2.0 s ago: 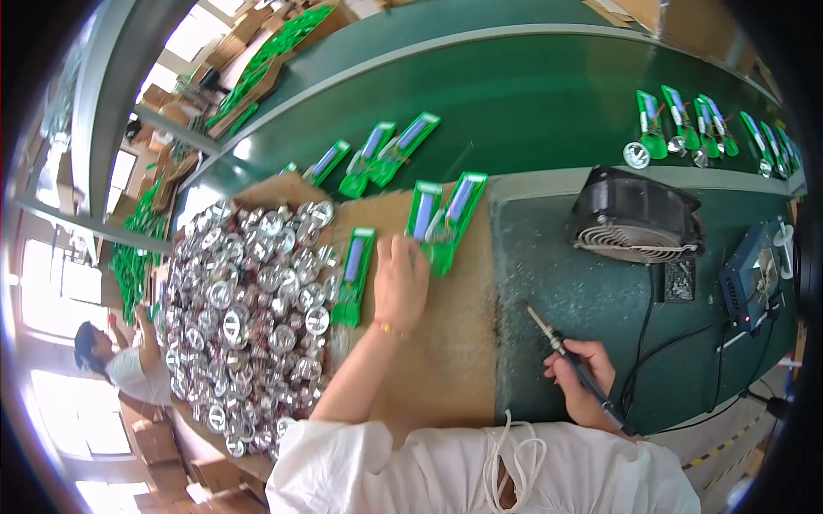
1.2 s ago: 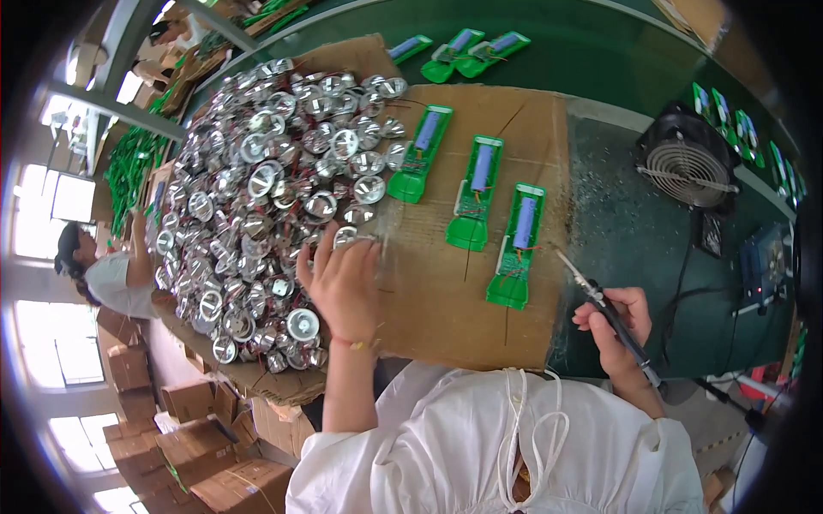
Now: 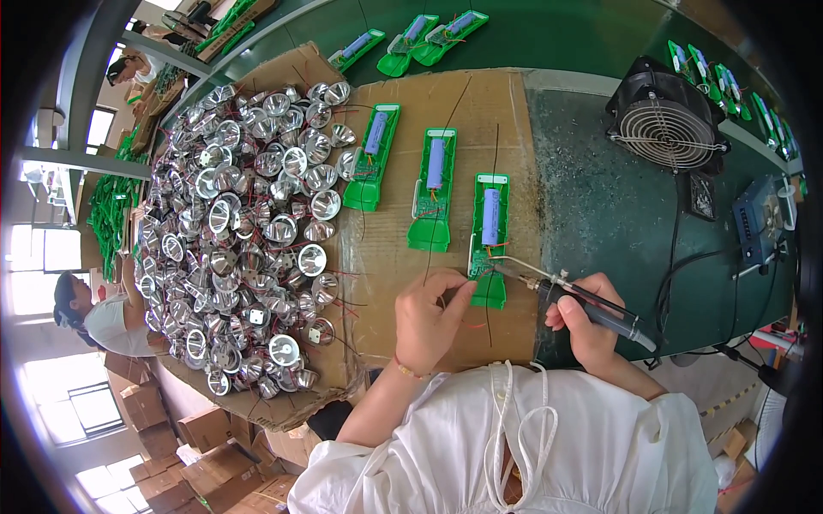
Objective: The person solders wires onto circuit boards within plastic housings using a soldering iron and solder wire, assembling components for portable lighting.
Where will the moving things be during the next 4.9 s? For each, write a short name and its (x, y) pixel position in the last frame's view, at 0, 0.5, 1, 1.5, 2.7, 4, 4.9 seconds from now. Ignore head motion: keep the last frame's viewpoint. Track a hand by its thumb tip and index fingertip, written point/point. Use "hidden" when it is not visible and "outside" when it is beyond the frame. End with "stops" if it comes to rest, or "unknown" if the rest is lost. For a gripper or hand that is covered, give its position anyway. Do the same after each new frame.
soldering iron: (589, 308) (597, 309) (599, 313) (593, 314) (623, 304) (641, 290) (588, 310)
left hand: (468, 282)/(462, 282) (462, 310)/(460, 297) (476, 280)/(474, 274) (477, 280)/(473, 279) (479, 286)/(466, 278) (399, 282)/(382, 256) (459, 268)/(453, 269)
right hand: (562, 296)/(569, 293) (572, 300)/(578, 294) (573, 303)/(579, 296) (561, 304)/(569, 298) (600, 291)/(608, 284) (620, 269)/(622, 266) (559, 297)/(568, 289)

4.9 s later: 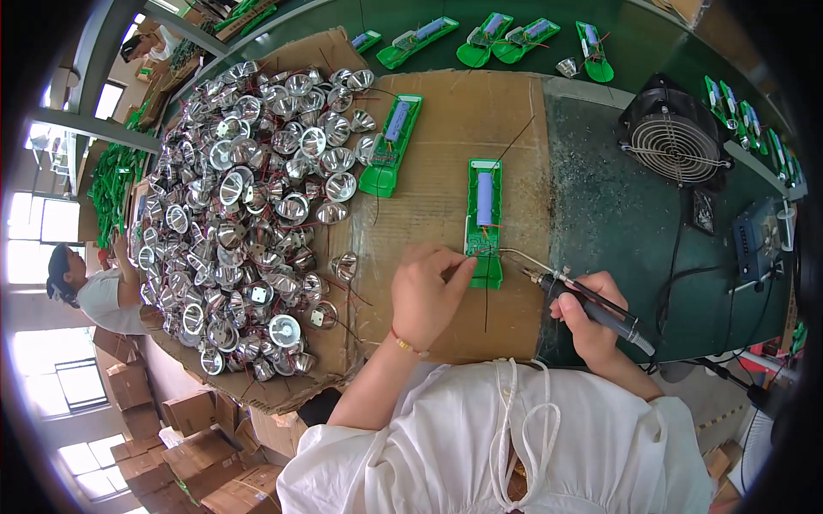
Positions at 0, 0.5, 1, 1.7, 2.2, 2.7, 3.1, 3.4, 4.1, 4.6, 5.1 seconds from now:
soldering iron: (592, 308) (595, 303) (583, 302) (596, 305) (593, 303) (581, 292) (587, 291) (598, 288) (621, 280) (618, 288) (620, 287)
green housing with battery: (484, 222) (484, 222) (484, 222) (484, 222) (484, 222) (484, 222) (484, 222) (484, 222) (505, 27) outside (537, 7)
green housing with battery: (525, 40) (525, 40) (525, 40) (525, 40) (525, 40) (525, 40) (525, 40) (525, 40) (525, 40) (525, 40) (572, 57)
green housing with battery: (484, 40) (484, 40) (484, 40) (484, 40) (484, 40) (484, 40) (484, 40) (484, 40) (484, 40) (484, 40) (526, 52)
silver reflector with wires: hidden hidden hidden (457, 302) (458, 302) (458, 301) (458, 303) (459, 303) (493, 77) (512, 51) (530, 28)
left hand: (468, 260)/(461, 261) (473, 271)/(467, 269) (475, 266)/(468, 266) (471, 269)/(465, 265) (469, 276)/(463, 269) (468, 266)/(460, 267) (468, 265)/(460, 269) (467, 265)/(459, 266) (479, 49)/(474, 56) (533, 21)/(525, 9) (510, 89)/(506, 84)
right hand: (565, 293)/(572, 287) (566, 294)/(575, 286) (553, 290)/(564, 286) (571, 290)/(577, 285) (566, 288)/(573, 285) (552, 278)/(560, 276) (562, 276)/(567, 274) unknown

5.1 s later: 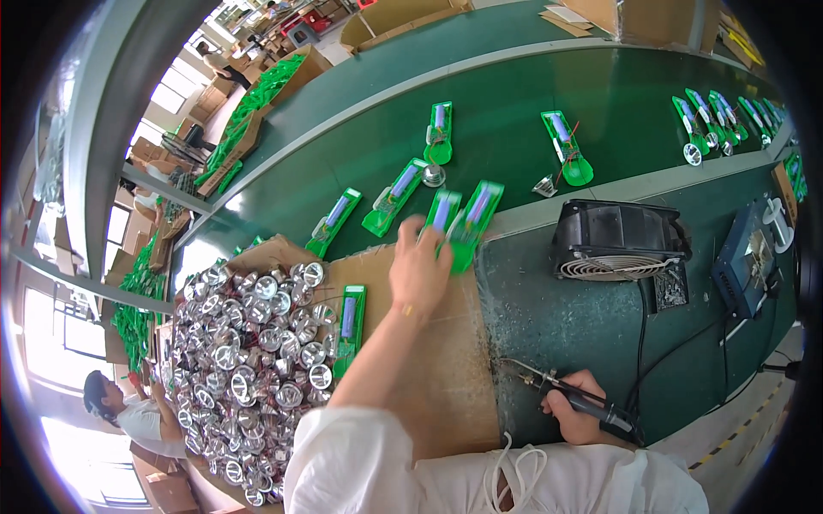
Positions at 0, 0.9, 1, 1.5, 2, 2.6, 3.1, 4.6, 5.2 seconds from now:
soldering iron: (581, 402) (582, 395) (580, 403) (573, 412) (570, 415) (541, 432) (538, 424) (544, 429) (549, 437)
green housing with battery: (473, 225) (451, 374) stops
green housing with battery: (438, 221) (406, 346) stops
silver reflector with wires: hidden hidden hidden (404, 427) hidden hidden (445, 436) (450, 438) (494, 332)
left hand: (444, 247)/(440, 241) (382, 417)/(377, 408) (393, 424)/(389, 415) (409, 434)/(400, 419) (410, 417)/(402, 420) (437, 412)/(436, 412) (444, 410)/(441, 416) stops
right hand: (550, 391)/(558, 386) (558, 383)/(564, 381) (554, 390)/(562, 387) (546, 401)/(553, 397) (547, 403)/(554, 397) (513, 427)/(525, 419) (507, 417)/(519, 409) (516, 421)/(527, 414) (519, 426)/(530, 419)

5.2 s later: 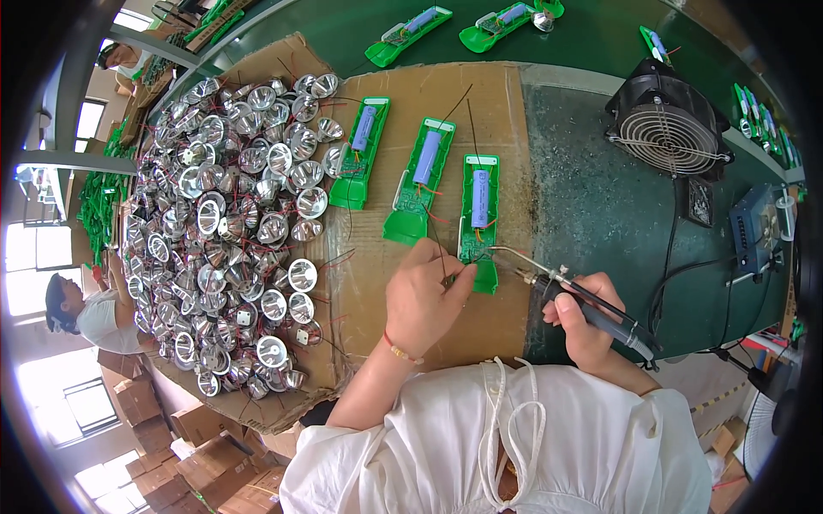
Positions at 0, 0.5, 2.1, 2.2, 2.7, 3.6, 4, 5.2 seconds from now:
soldering iron: (592, 314) (616, 305) (623, 268) (623, 267) (628, 274) (588, 331) (574, 319) (580, 325)
green housing with battery: (419, 181) (419, 181) (384, 161) (380, 171) stops
green housing with battery: (496, 27) (496, 27) (442, 148) (445, 164) (475, 238) stops
silver reflector with wires: (554, 174) (615, 62) stops
left hand: (468, 267)/(461, 270) (459, 259)/(455, 264) (441, 202)/(419, 147) (452, 215)/(425, 161) (342, 266)/(318, 251) (450, 275)/(444, 271) (448, 280)/(443, 281) (465, 286)/(459, 282)
right hand: (560, 294)/(569, 289) (593, 283)/(598, 280) (602, 249)/(605, 253) (607, 248)/(610, 253) (608, 249)/(610, 252) (554, 317)/(565, 304) (541, 308)/(552, 302) (549, 313)/(558, 307)

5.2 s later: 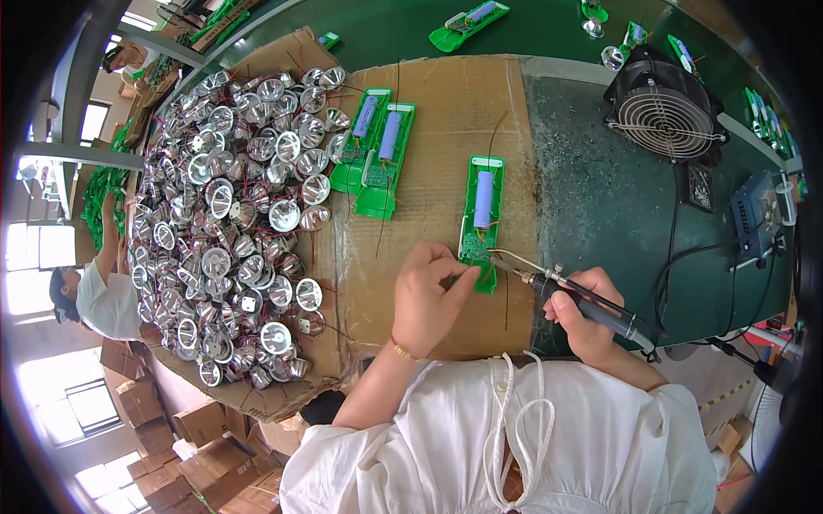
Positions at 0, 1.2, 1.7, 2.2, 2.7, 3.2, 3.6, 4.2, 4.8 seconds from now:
soldering iron: (586, 306) (615, 291) (619, 280) (619, 274) (625, 269) (618, 284) (618, 287) (587, 291) (581, 280)
green housing with battery: (468, 26) (468, 26) (508, 11) (478, 135) (482, 205) stops
silver reflector with wires: hidden (462, 300) (540, 43) stops
left hand: (471, 270)/(465, 267) (457, 262)/(450, 256) (521, 24)/(499, 11) (496, 196)/(461, 177) (332, 276)/(312, 271) (399, 257)/(390, 262) (411, 276)/(419, 259) (465, 245)/(458, 249) (467, 238)/(458, 243)
right hand: (555, 294)/(564, 289) (595, 277)/(603, 274) (588, 264)/(602, 259) (592, 256)/(598, 253) (604, 245)/(606, 244) (595, 265)/(603, 262) (595, 268)/(603, 264) (556, 279)/(567, 272) (548, 265)/(559, 263)

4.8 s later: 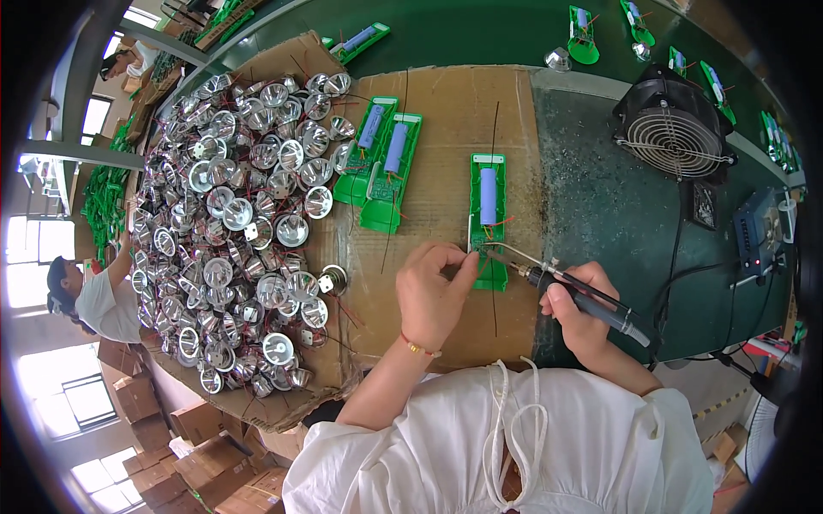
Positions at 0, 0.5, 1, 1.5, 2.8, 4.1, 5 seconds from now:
soldering iron: (584, 299) (593, 303) (596, 308) (607, 306) (621, 286) (582, 329) (573, 311)
left hand: (471, 254)/(463, 258) (471, 253)/(463, 258) (482, 262)/(473, 263) (482, 261)/(474, 263) (425, 178)/(394, 179) (438, 296)/(436, 297) (443, 280)/(438, 286)
right hand: (552, 284)/(563, 281) (563, 284)/(571, 282) (564, 290)/(573, 288) (583, 288)/(589, 285) (597, 264)/(602, 267) (554, 316)/(563, 309) (542, 293)/(551, 290)

